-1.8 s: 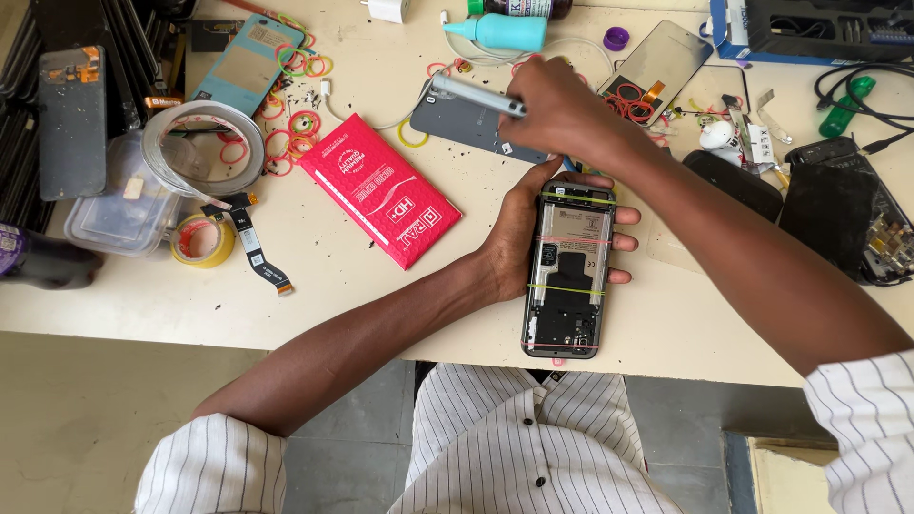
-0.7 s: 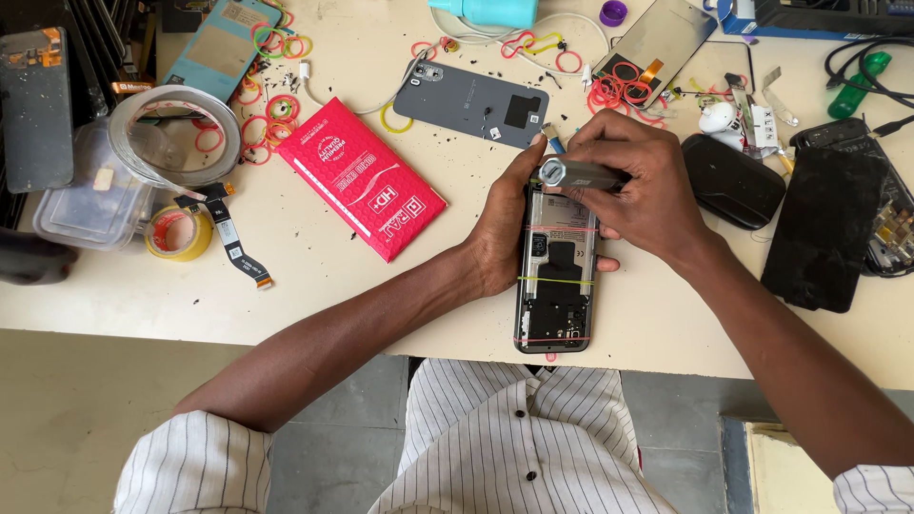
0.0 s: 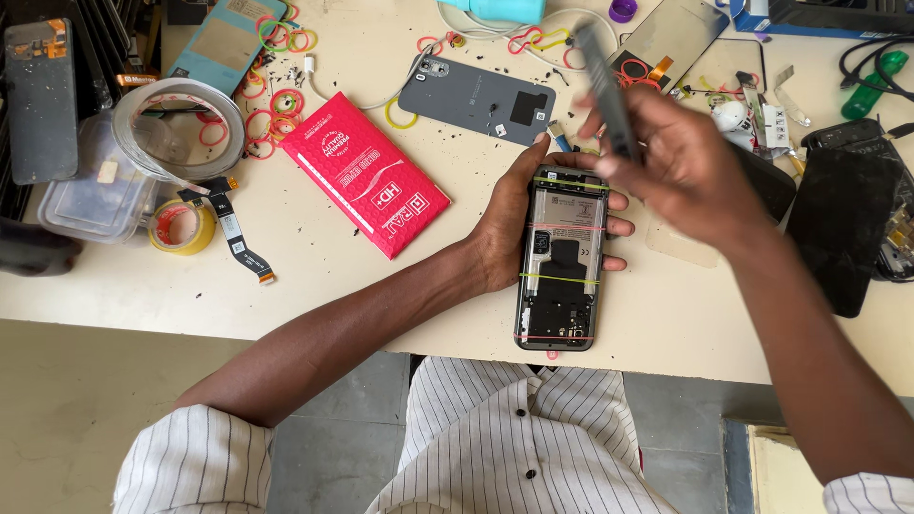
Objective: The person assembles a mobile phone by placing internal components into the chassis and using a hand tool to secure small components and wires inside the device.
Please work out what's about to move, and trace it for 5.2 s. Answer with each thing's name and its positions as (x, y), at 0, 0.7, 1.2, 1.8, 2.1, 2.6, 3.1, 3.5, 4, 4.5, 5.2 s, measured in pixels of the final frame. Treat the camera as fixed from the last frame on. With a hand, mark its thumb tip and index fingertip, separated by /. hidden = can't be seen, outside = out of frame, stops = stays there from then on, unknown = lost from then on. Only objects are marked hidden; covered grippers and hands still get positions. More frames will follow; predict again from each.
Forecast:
open phone chassis with rubber bands: (563, 258) (561, 263) (560, 264) (564, 264) (567, 264) (568, 319) (581, 241) (594, 165) (562, 265) (570, 271) (569, 273)
gray electric screwdriver: (613, 107) (693, 97) (696, 103) (691, 120) (699, 112) (671, 186) (642, 295) outside (715, 105) (770, 63) (479, 105)
left hand: (541, 132)/(595, 169) (539, 132)/(619, 181) (537, 134)/(612, 181) (537, 127)/(612, 162) (539, 125)/(616, 164) (547, 187)/(607, 218) (563, 222)/(602, 244) outside/(658, 33) (544, 123)/(616, 159) (553, 129)/(616, 180) (591, 228)/(611, 181)
right hand: (602, 168)/(590, 115) (633, 130)/(652, 108) (618, 146)/(647, 121) (607, 168)/(630, 137) (614, 164)/(636, 130) (606, 217)/(629, 176) (604, 199)/(621, 151) (672, 11)/outside (617, 158)/(646, 129) (693, 115)/(711, 62) (494, 143)/(497, 122)

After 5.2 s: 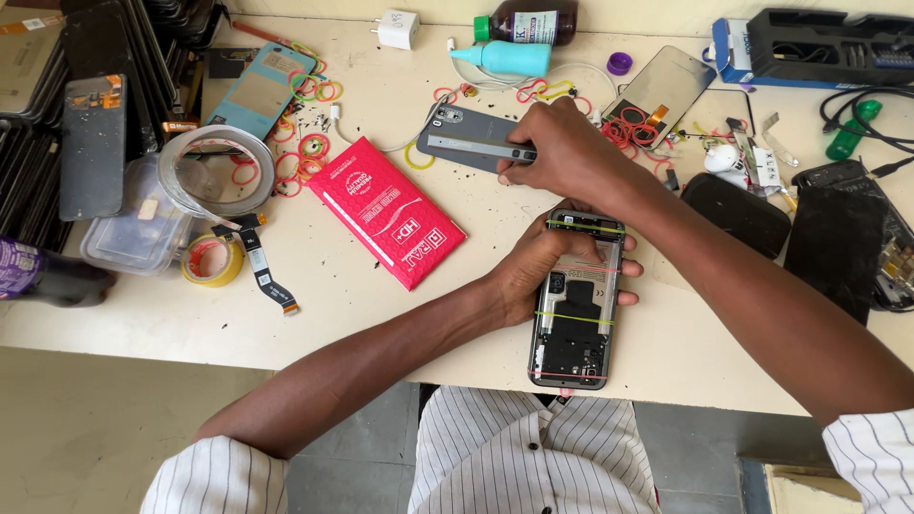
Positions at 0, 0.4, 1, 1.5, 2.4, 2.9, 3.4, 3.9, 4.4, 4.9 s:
gray electric screwdriver: (493, 150) (483, 158) (613, 192) (615, 198) (611, 211) (698, 114) (722, 142) (716, 144) (696, 151) (699, 144)
left hand: (596, 258)/(613, 217) (602, 263)/(632, 219) (611, 261)/(610, 202) (610, 261)/(609, 202) (604, 259)/(603, 202) (607, 224)/(607, 203) (605, 226)/(601, 206) (604, 227)/(602, 208) (607, 232)/(603, 209) (608, 234)/(604, 207)
right hand: (506, 183)/(508, 165) (506, 179)/(511, 164) (590, 219)/(598, 204) (589, 224)/(588, 203) (602, 230)/(597, 206) (674, 155)/(674, 104) (646, 175)/(668, 162) (646, 181)/(663, 163) (617, 197)/(641, 175) (621, 189)/(643, 165)

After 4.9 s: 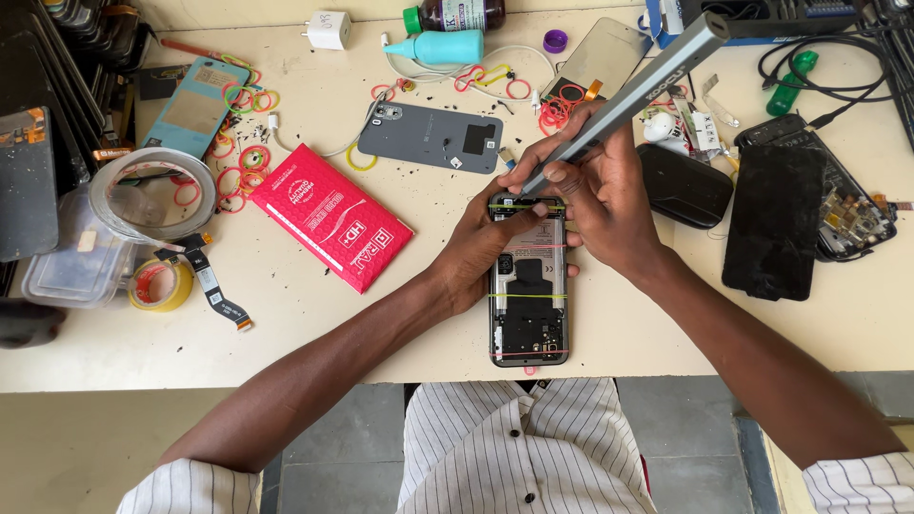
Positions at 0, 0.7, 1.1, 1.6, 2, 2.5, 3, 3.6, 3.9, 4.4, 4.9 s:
open phone chassis with rubber bands: (527, 280) (527, 279) (527, 280) (527, 282) (525, 265) (463, 181) (565, 199) (555, 274) (549, 270) (551, 270) (540, 248)
gray electric screwdriver: (617, 110) (616, 113) (617, 112) (617, 111) (664, 83) (589, 137) (720, 50) (447, 113) (427, 131) (423, 143) (605, 93)
left hand: (547, 211)/(545, 184) (545, 213)/(542, 185) (546, 214)/(543, 186) (546, 214)/(542, 188) (527, 187)/(532, 170) (370, 126)/(385, 82) (446, 131)/(537, 151) (550, 280)/(621, 255) (557, 269)/(604, 242) (568, 248)/(598, 228) (553, 211)/(576, 201)
right hand: (547, 164)/(568, 137) (543, 171)/(566, 138) (542, 169)/(565, 138) (542, 169)/(566, 133) (613, 127)/(625, 92) (536, 218)/(531, 183) (649, 125)/(623, 119) (470, 147)/(461, 134) (445, 155)/(448, 129) (451, 156)/(452, 137) (573, 135)/(578, 128)

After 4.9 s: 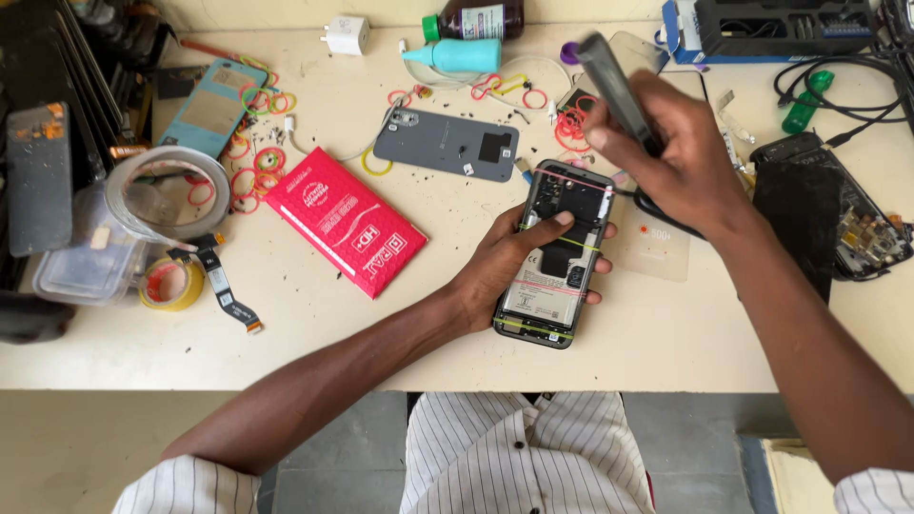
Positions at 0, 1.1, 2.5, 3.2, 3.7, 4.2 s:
open phone chassis with rubber bands: (556, 254) (550, 254) (535, 266) stops
gray electric screwdriver: (623, 100) (584, 153) (674, 118) (673, 123) (672, 130) (666, 135)
left hand: (570, 217)/(591, 207) (567, 219)/(580, 201) (552, 214)/(547, 180) (547, 201)/(548, 186) (558, 212)/(549, 180) (561, 229)/(549, 177)
right hand: (590, 141)/(595, 135) (566, 180)/(568, 161) (601, 152)/(634, 130) (591, 165)/(624, 137) (585, 174)/(616, 149) (579, 174)/(613, 149)

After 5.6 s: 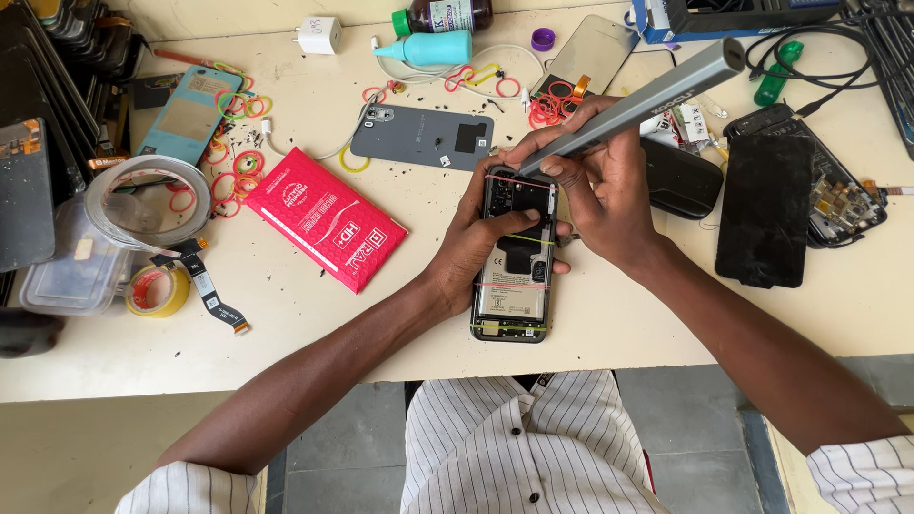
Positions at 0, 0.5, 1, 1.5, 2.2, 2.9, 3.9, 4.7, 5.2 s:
open phone chassis with rubber bands: (514, 254) (518, 261) (517, 265) (518, 263) (518, 253) (504, 240) (498, 243) stops
gray electric screwdriver: (624, 113) (604, 77) (426, 128) (410, 141) (534, 72) (555, 146) (637, 79) (639, 98) (637, 104)
left hand: (537, 219)/(523, 161) (539, 228)/(538, 160) (537, 227)/(545, 191) (539, 242)/(549, 193) (533, 226)/(543, 153) (517, 209)/(512, 144) (441, 150)/(513, 145) (441, 152)/(503, 148) (440, 151)/(503, 148)
right hand: (547, 159)/(570, 125) (566, 101)/(578, 66) (441, 151)/(442, 125) (440, 154)/(433, 122) (525, 119)/(537, 118) (537, 170)/(543, 155) (613, 98)/(617, 60) (570, 136)/(591, 119) (564, 140)/(590, 126)

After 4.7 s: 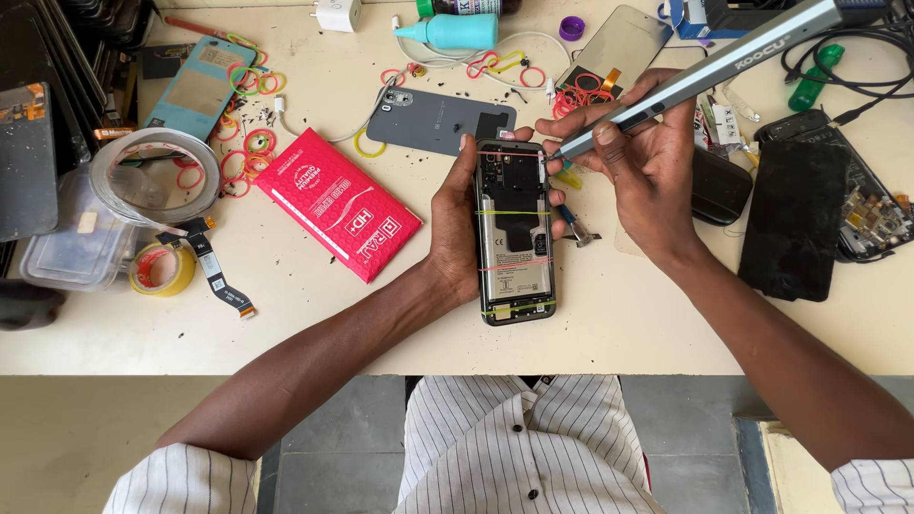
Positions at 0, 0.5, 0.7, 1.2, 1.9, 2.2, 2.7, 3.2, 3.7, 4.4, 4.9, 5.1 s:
open phone chassis with rubber bands: (516, 233) (515, 232) (516, 233) (515, 233) (515, 234) (517, 234) (515, 235) (517, 238) (549, 271) (544, 263) stops
gray electric screwdriver: (683, 87) (680, 94) (682, 94) (683, 93) (679, 96) (679, 96) (677, 97) (671, 87) (518, 65) (448, 59) (450, 61) (483, 41)
left hand: (462, 135)/(529, 135) (462, 134)/(529, 135) (462, 134)/(529, 135) (462, 133)/(540, 145) (463, 134)/(539, 147) (463, 136)/(541, 151) (463, 135)/(543, 153) (469, 135)/(550, 152) (517, 162)/(603, 202) (509, 157)/(590, 186) (509, 156)/(587, 184) (502, 155)/(584, 183)
right hand: (604, 125)/(627, 108) (597, 129)/(625, 116) (598, 129)/(624, 115) (598, 127)/(626, 114) (590, 133)/(621, 118) (590, 132)/(620, 119) (589, 133)/(619, 121) (604, 123)/(627, 105) (526, 113)/(517, 97) (469, 93)/(469, 76) (470, 84)/(481, 68) (494, 73)/(501, 60)

